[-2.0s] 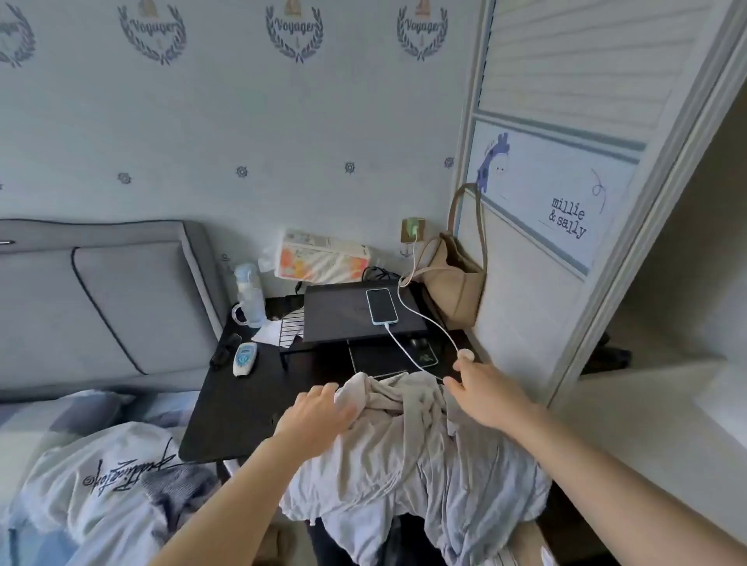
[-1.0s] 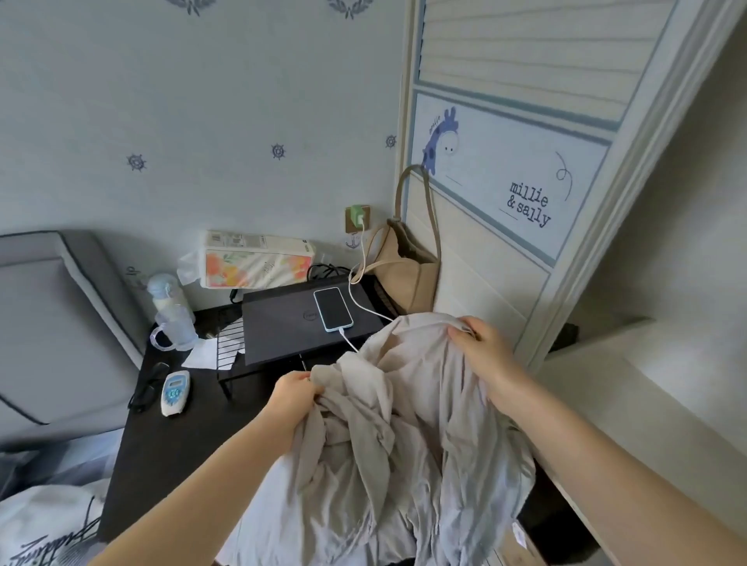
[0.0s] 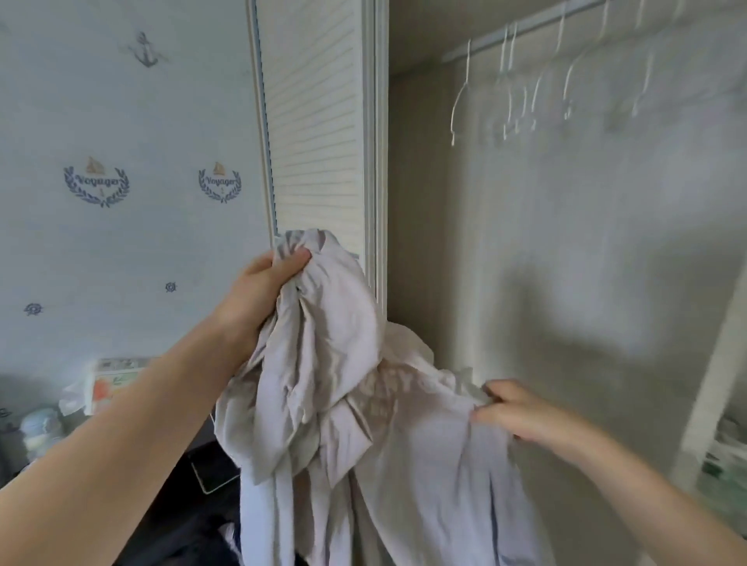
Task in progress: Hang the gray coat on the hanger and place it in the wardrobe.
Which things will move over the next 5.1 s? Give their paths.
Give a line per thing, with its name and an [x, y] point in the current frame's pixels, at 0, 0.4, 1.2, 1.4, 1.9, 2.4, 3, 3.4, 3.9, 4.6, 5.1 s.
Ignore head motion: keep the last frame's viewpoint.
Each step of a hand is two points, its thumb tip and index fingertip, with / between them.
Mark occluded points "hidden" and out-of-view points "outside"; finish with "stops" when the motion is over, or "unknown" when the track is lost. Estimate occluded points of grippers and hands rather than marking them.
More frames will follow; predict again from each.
light gray hooded coat: [368, 420] [333, 397] [363, 405] [367, 418] [364, 397] [371, 384] [489, 417] [451, 407] [457, 348] [468, 274] [514, 223]
left hand: [310, 251]/[321, 262] [352, 261]/[357, 276] [306, 304]/[306, 296] [378, 325]/[369, 336] [379, 297]/[390, 305] [320, 300]/[337, 295] [448, 450]/[424, 437] [423, 317]/[438, 326] [432, 303]/[429, 276] [488, 221]/[491, 224] [527, 161]/[510, 176]
right hand: [468, 417]/[475, 410] [385, 330]/[386, 341] [425, 306]/[429, 315] [420, 281]/[414, 293] [420, 290]/[412, 259] [493, 308]/[478, 305] [520, 273]/[495, 271] [478, 378]/[504, 365] [497, 306]/[488, 279] [579, 175]/[580, 178] outside

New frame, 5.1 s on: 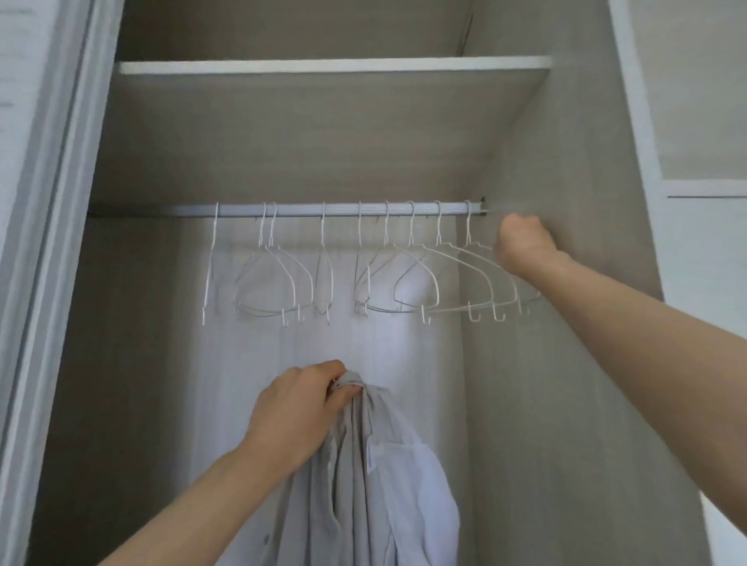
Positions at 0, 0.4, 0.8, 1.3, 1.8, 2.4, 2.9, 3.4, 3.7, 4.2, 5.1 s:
light gray hooded coat: [362, 478] [380, 448] [361, 453] outside outside outside hidden hidden hidden hidden hidden
white wire hanger: [479, 277] [471, 276] [484, 263] [532, 327] [517, 501] outside outside outside outside outside outside
left hand: [359, 374]/[338, 395] [354, 377]/[345, 403] [354, 388]/[333, 404] [337, 437]/[316, 459] [312, 542]/outside outside outside outside outside outside outside
right hand: [511, 241]/[513, 235] [491, 254]/[496, 251] [499, 245]/[503, 245] [549, 297]/[552, 315] [688, 508]/[652, 524] outside outside outside outside outside outside

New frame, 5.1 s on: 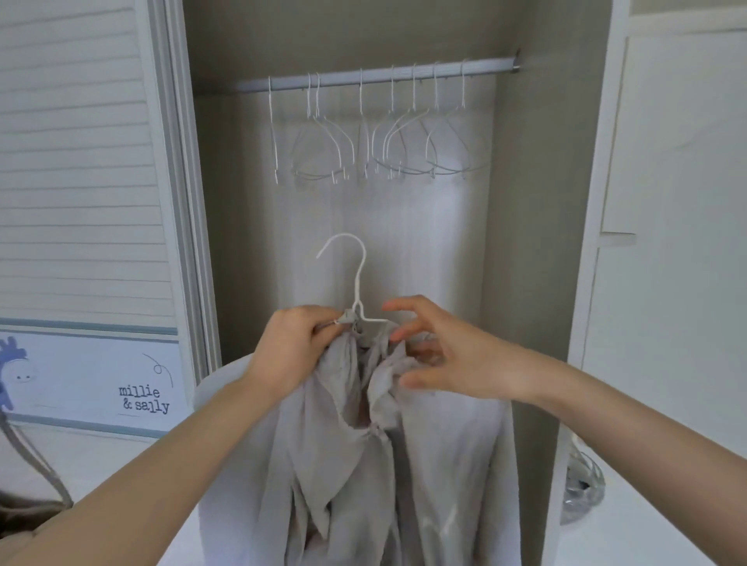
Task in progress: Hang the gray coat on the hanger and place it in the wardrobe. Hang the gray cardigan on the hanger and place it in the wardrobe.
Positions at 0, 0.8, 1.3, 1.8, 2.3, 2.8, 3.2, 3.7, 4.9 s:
light gray hooded coat: [362, 449] [391, 406] [423, 378] [484, 330] [486, 285] [482, 211] [479, 220] [480, 243] hidden
white wire hanger: [362, 321] [405, 283] [427, 248] [491, 155] [490, 108] [492, 85] [486, 108] [486, 107] hidden
left hand: [350, 321]/[349, 329] [310, 276]/[310, 296] [365, 260]/[369, 247] [508, 277]/[485, 223] [451, 261]/[460, 239] [475, 216]/[470, 222] [473, 228]/[467, 238] [469, 261]/[464, 265] outside
right hand: [403, 378]/[378, 321] [475, 304]/[489, 320] [490, 263]/[480, 280] [504, 159]/[504, 177] [503, 149]/[499, 128] [499, 113]/[496, 101] [498, 134]/[495, 122] [503, 137]/[512, 127] outside

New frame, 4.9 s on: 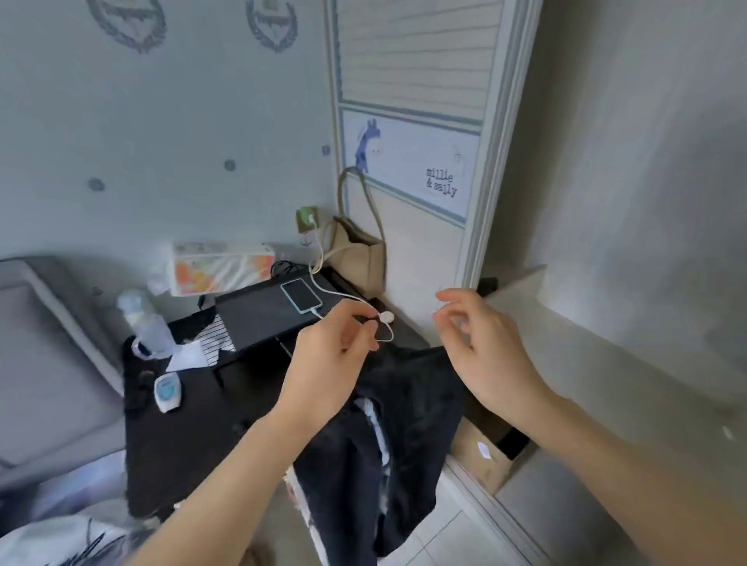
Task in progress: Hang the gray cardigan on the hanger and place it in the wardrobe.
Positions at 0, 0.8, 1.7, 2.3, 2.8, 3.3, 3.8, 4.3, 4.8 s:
gray cardigan with dark ribbed trim: [131, 551] [131, 551] outside outside outside hidden hidden [285, 563] [456, 459]
left hand: [370, 324]/[378, 318] outside outside outside outside outside unknown
right hand: [437, 318]/[434, 297] outside/[6, 513] outside/[142, 551] outside outside outside outside [295, 346]/[312, 346] [618, 197]/[626, 201]

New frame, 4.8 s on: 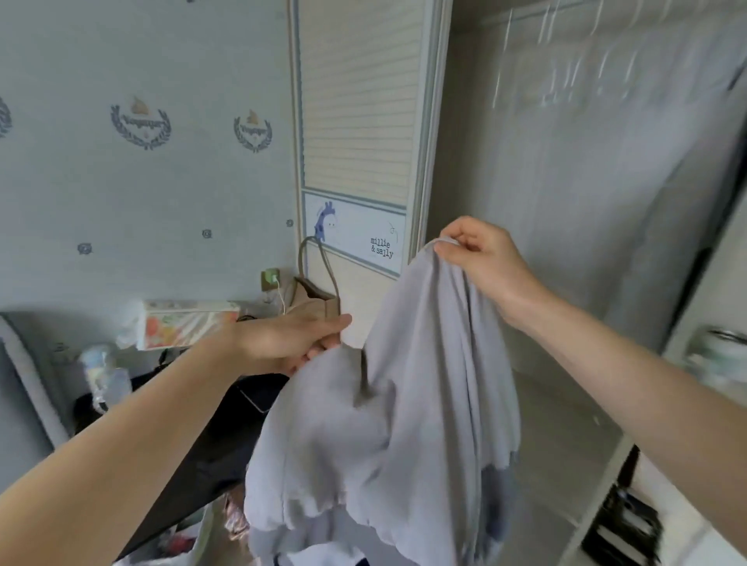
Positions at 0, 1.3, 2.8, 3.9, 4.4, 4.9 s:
gray cardigan with dark ribbed trim: [391, 426] [450, 420] [548, 309] [515, 215] [548, 187] [535, 184]
left hand: [353, 320]/[341, 363] [500, 312]/[491, 324] [501, 253]/[507, 270] [546, 120]/[547, 127] [576, 100]/[576, 109] [563, 116]/[561, 126]
right hand: [435, 247]/[437, 248] [475, 358]/[493, 365] [564, 234]/[580, 241] [630, 73]/[623, 92] [734, 11]/outside [728, 39]/[724, 45]

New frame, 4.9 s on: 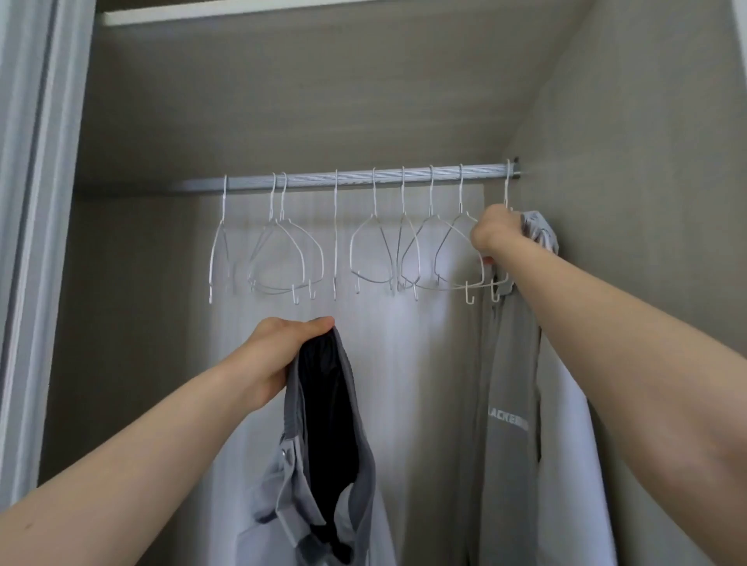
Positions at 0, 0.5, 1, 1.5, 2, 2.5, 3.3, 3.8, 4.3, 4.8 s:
gray cardigan with dark ribbed trim: [317, 467] [269, 565] outside outside outside outside outside outside outside outside
white wire hanger: [469, 250] [512, 257] [526, 466] [402, 525] outside outside [337, 496] [313, 432] [279, 453] [343, 477]
left hand: [335, 323]/[334, 337] [301, 391]/[297, 396] [276, 472]/[256, 493] [213, 545]/[187, 563] outside outside [303, 420]/[272, 464] [240, 380]/[243, 421] [247, 472]/[157, 523] [322, 515]/outside
right hand: [490, 239]/[486, 245] [510, 230]/[513, 234] [587, 496]/[565, 478] [588, 563]/outside outside outside [507, 559]/[485, 521] outside [468, 565]/outside [465, 532]/[480, 552]

